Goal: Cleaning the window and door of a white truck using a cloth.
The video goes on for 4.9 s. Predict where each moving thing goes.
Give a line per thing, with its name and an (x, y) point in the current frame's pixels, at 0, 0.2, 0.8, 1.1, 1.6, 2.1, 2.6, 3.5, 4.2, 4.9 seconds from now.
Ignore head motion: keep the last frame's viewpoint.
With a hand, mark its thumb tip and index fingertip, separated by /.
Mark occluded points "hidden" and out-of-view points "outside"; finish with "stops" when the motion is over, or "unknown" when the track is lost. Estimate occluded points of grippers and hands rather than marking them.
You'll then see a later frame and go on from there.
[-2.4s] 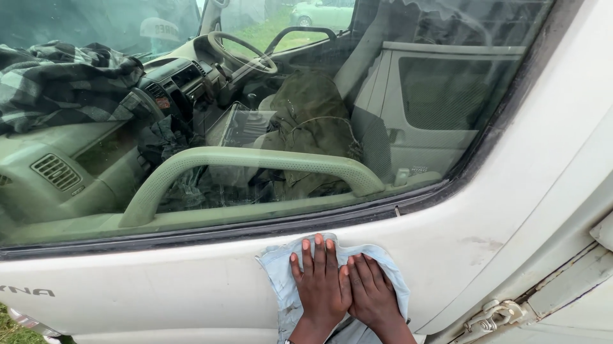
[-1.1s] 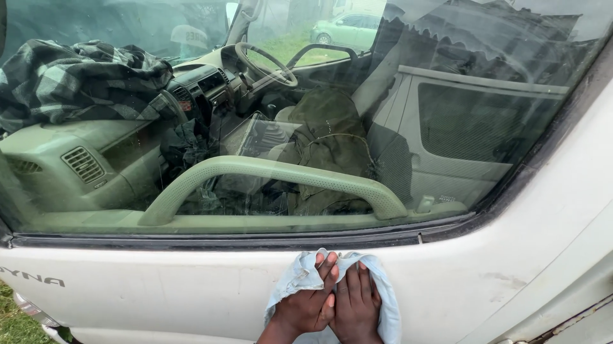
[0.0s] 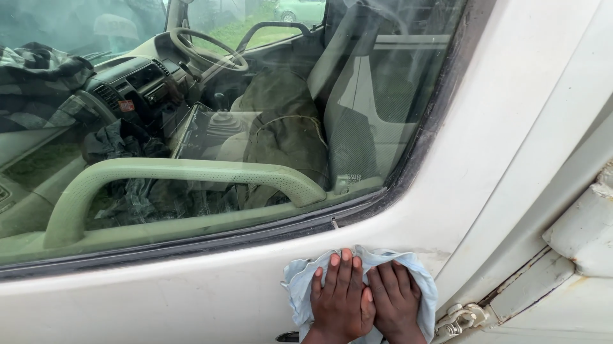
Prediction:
light blue cloth: (362, 291) (371, 303) outside outside outside outside outside (200, 343) (202, 329) outside
left hand: (366, 292)/(353, 257) (369, 302)/(370, 267) (202, 300)/(196, 271) (256, 307)/(256, 275) (370, 323)/(382, 305) (266, 330)/(283, 294) (119, 327)/(128, 295) (176, 330)/(179, 293) (192, 315)/(203, 285) outside/(123, 341)
right hand: (366, 289)/(368, 270) (367, 291)/(381, 269) (231, 312)/(225, 287) (283, 302)/(291, 274) (390, 311)/(417, 287) (294, 314)/(311, 288) (157, 310)/(161, 288) (236, 311)/(238, 288) (226, 305)/(236, 286) outside/(169, 336)

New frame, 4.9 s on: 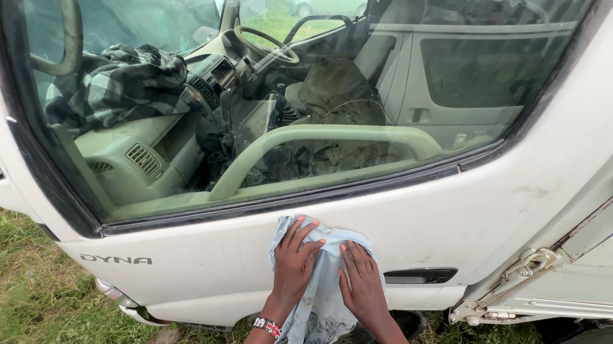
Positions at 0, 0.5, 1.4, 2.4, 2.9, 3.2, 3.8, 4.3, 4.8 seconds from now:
light blue cloth: (324, 282) (322, 312) outside (335, 343) outside outside (322, 341) outside (323, 333)
left hand: (317, 251)/(323, 244) (312, 270)/(318, 264) outside/(345, 308) (300, 296)/(307, 287) (281, 315)/(275, 325) (321, 318)/(327, 323) (342, 317)/(337, 325) (330, 300)/(341, 295) (291, 268)/(324, 270)
right hand: (342, 273)/(343, 247) (334, 289)/(341, 268) (352, 306)/(339, 299) outside (414, 319)/(404, 337) (357, 326)/(348, 328) (341, 339)/(336, 311) (346, 338)/(354, 287) outside/(332, 320)

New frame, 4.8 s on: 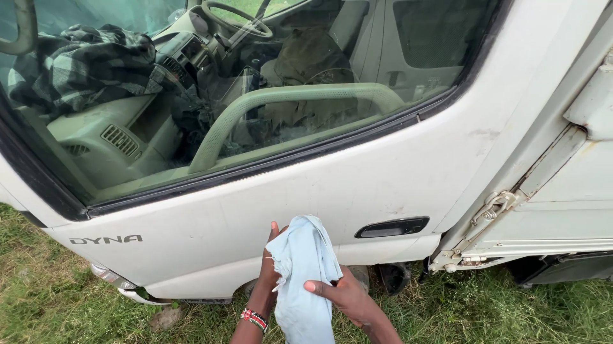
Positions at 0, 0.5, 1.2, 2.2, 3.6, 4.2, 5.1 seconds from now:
light blue cloth: (305, 277) (247, 295) hidden hidden hidden hidden hidden
left hand: (272, 224)/(305, 225) (351, 263)/(372, 276) (333, 275)/(344, 280) (318, 263)/(319, 253) (307, 255)/(323, 249) (316, 258)/(310, 244) (318, 261)/(324, 288)
right hand: (309, 283)/(314, 269) (247, 287)/(256, 280) (312, 271)/(306, 261) (368, 262)/(364, 258) (369, 261)/(349, 256) (372, 268)/(371, 252) (374, 265)/(359, 280)

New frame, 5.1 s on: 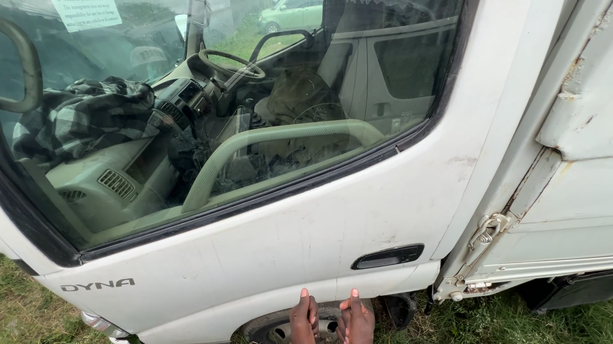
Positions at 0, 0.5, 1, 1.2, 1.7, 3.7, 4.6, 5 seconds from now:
light blue cloth: hidden hidden hidden hidden hidden (253, 310) (314, 284) (316, 274)
left hand: (301, 289)/(307, 317) (303, 292)/(313, 317) (302, 294)/(311, 316) (294, 291)/(311, 289) (290, 287)/(310, 279) (323, 303)/(327, 303) (299, 274)/(306, 272) (320, 285)/(319, 274)
right hand: (357, 290)/(342, 307) (346, 294)/(341, 314) (357, 299)/(363, 320) (364, 295)/(341, 292) (353, 292)/(334, 282) (322, 323)/(310, 311) (331, 290)/(325, 284) (327, 278)/(332, 270)

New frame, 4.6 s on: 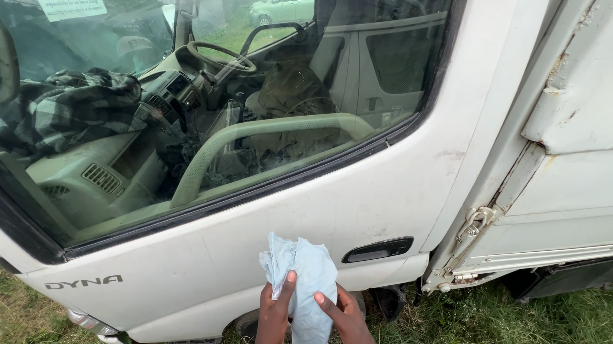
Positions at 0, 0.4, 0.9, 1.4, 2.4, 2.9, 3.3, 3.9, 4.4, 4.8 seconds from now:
light blue cloth: (305, 282) (306, 272) (307, 283) (301, 265) (297, 254) (288, 252) (293, 223) (280, 238) (300, 230) (311, 223)
left hand: (290, 273)/(297, 271) (311, 283)/(310, 272) (285, 279)/(284, 267) (296, 270)/(298, 259) (292, 254)/(299, 251) (288, 248)/(297, 244) (295, 224)/(300, 217) (254, 221)/(249, 211) (283, 220)/(285, 213) (287, 220)/(292, 211)
right hand: (322, 288)/(316, 282) (318, 276)/(323, 268) (345, 268)/(336, 268) (300, 277)/(299, 260) (285, 285)/(318, 253) (267, 271)/(296, 243) (270, 240)/(303, 215) (258, 240)/(268, 221) (300, 227)/(297, 212) (294, 222)/(302, 212)

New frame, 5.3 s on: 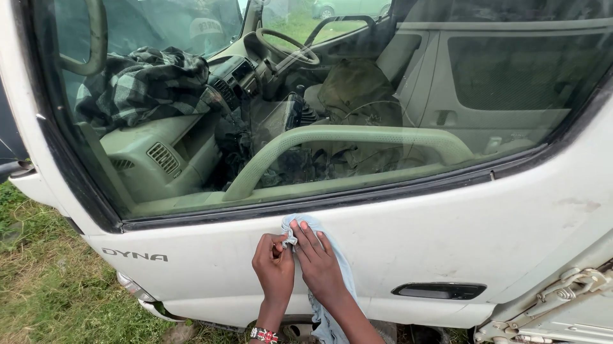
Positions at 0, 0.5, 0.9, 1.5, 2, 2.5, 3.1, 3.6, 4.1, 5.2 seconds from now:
light blue cloth: (321, 266) (367, 265) (405, 261) (315, 264) (311, 201) (315, 219) (325, 231) (329, 199) (327, 210) (343, 151)
left hand: (286, 246)/(287, 241) (352, 246)/(355, 241) (372, 237)/(378, 231) (294, 238)/(290, 233) (318, 208)/(315, 182) (308, 220)/(301, 182) (319, 231)/(319, 199) (323, 202)/(322, 164) (320, 203)/(319, 165) (334, 128)/(334, 77)
right hand: (304, 254)/(296, 241) (371, 252)/(367, 246) (380, 243)/(383, 235) (316, 250)/(300, 228) (315, 163)/(311, 138) (307, 190)/(309, 167) (332, 211)/(322, 194) (338, 178)/(324, 159) (337, 183)/(323, 161) (358, 96)/(340, 70)

